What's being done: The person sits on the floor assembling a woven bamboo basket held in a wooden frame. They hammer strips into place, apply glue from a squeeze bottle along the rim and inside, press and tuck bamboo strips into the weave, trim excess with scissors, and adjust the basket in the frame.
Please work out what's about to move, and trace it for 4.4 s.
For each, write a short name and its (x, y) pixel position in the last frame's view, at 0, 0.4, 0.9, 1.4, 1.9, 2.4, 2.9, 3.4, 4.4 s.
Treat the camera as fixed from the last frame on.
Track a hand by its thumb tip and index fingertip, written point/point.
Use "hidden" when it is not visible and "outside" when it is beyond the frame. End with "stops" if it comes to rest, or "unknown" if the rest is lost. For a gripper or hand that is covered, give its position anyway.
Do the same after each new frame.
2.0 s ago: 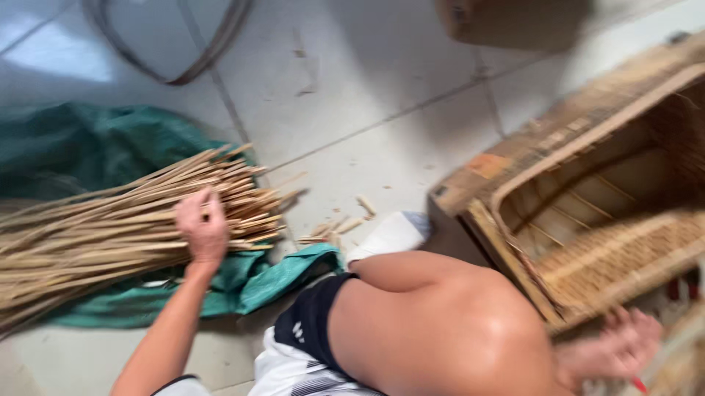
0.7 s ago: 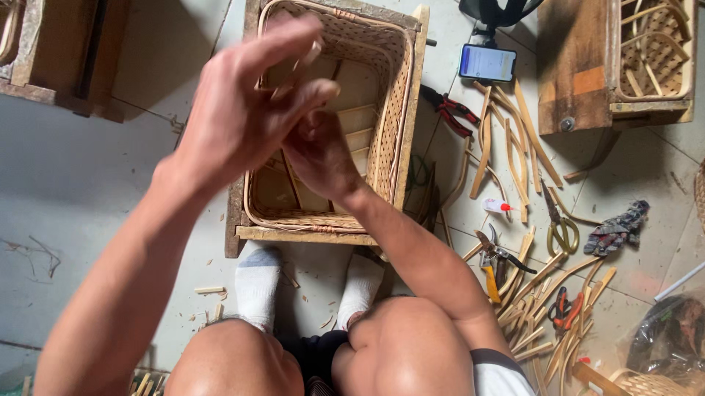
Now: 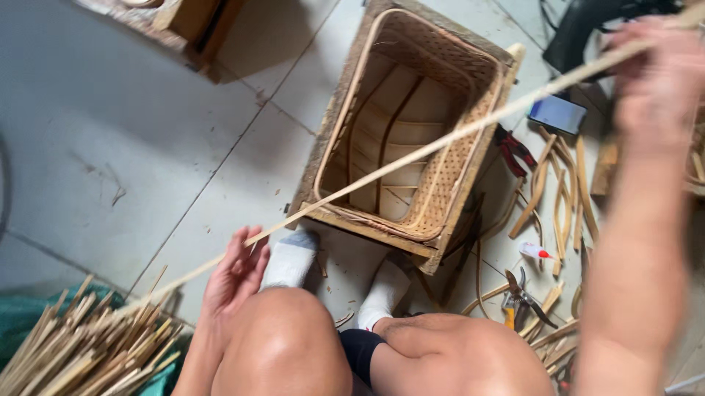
long thin bamboo strip: (402, 162) (394, 193) (349, 318) (380, 375) (389, 294) (366, 235) (363, 239) (360, 254) (335, 254)
left hand: (232, 240)/(241, 232) (199, 187)/(182, 175) (131, 83)/(115, 43) (297, 101)/(307, 55) (324, 134)/(293, 76) (369, 114)/(384, 66) (325, 141)/(344, 88) (335, 188)/(340, 160) (393, 290)/(395, 284)
right hand: (606, 14)/(597, 6) (405, 355)/(379, 330) (654, 174)/(615, 150) (609, 171)/(627, 135) (538, 215)/(580, 189) (482, 158)/(506, 139) (451, 155)/(473, 129) (444, 171)/(467, 146) (443, 182)/(466, 157)

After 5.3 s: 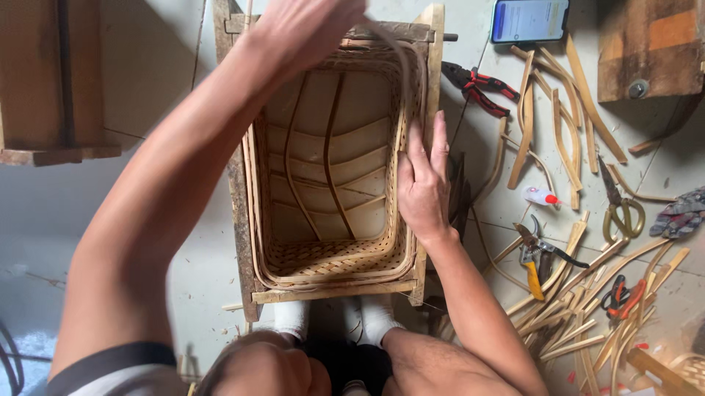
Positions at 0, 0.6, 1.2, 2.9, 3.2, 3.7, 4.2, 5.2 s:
long thin bamboo strip: (336, 278) (337, 280) (339, 281) (339, 275) (359, 268) (360, 267) (339, 271) (340, 270)
left hand: (357, 6)/(353, 10) (349, 61)/(351, 55) (388, 63)/outside (334, 74)/(311, 38) (259, 94)/(242, 35) (261, 99)/(249, 38) (251, 109)/(240, 42) (267, 75)/(220, 31)
right hand: (405, 155)/(414, 121) (409, 150)/(442, 115) (415, 82)/(434, 67) (382, 174)/(399, 146) (289, 279)/(288, 268) (303, 296)/(290, 265) (279, 4)/outside (281, 36)/(272, 23)

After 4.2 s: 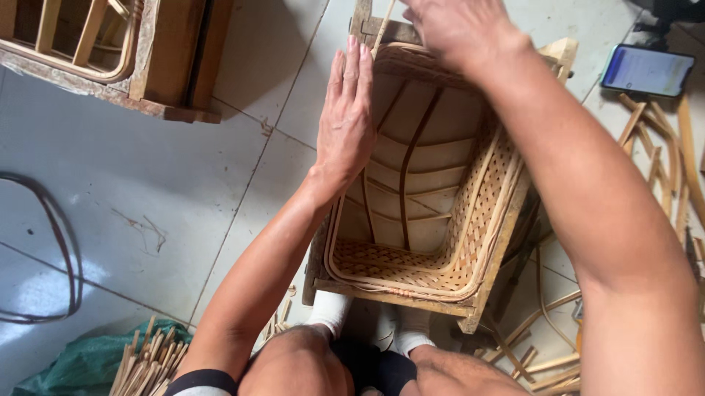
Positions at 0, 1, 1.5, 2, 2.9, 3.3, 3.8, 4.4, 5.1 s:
long thin bamboo strip: (394, 286) (394, 286) (395, 285) (427, 289) (396, 289) (398, 291) (402, 304) (399, 300) (390, 301)
left hand: (348, 109)/(361, 46) (371, 80)/(342, 32) (373, 76)/(350, 36) (373, 71)/(346, 22) (386, 69)/(379, 23) (435, 72)/(452, 59) (418, 69)/(440, 63) (410, 62)/(423, 68) (400, 57)/(402, 62)
right hand: (406, 16)/(409, 5) (400, 48)/(398, 34) (387, 135)/(388, 135) (345, 292)/(348, 255) (507, 71)/(503, 75) (499, 80)/(500, 78) (526, 98)/(543, 77) (553, 201)/(554, 197) (587, 315)/(627, 308)

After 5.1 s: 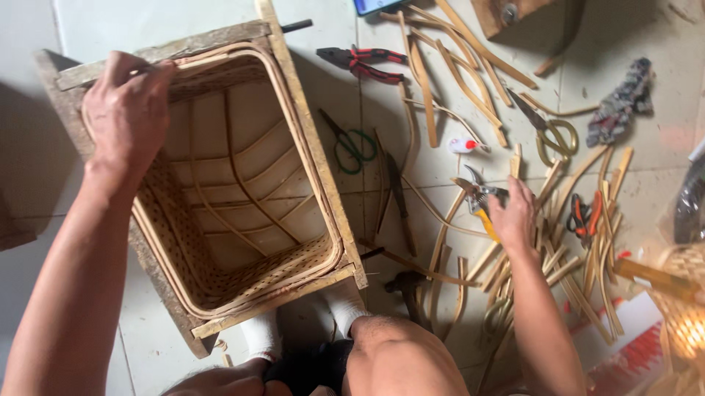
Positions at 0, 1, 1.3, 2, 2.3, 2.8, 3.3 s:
long thin bamboo strip: (273, 289) (271, 283) (269, 285) (274, 278) (292, 265) (274, 273) (251, 266)
smartphone on black mount: (377, 4) (377, 4) (377, 4) (377, 4) outside outside outside
left hand: (160, 74)/(167, 77) (173, 81)/(178, 79) (168, 89)/(175, 84) (170, 102)/(177, 89) (172, 98)/(177, 82) (185, 108)/(176, 79) outside
right hand: (488, 196)/(512, 172) (498, 112)/(513, 78) (443, 57)/(461, 1) outside outside unknown

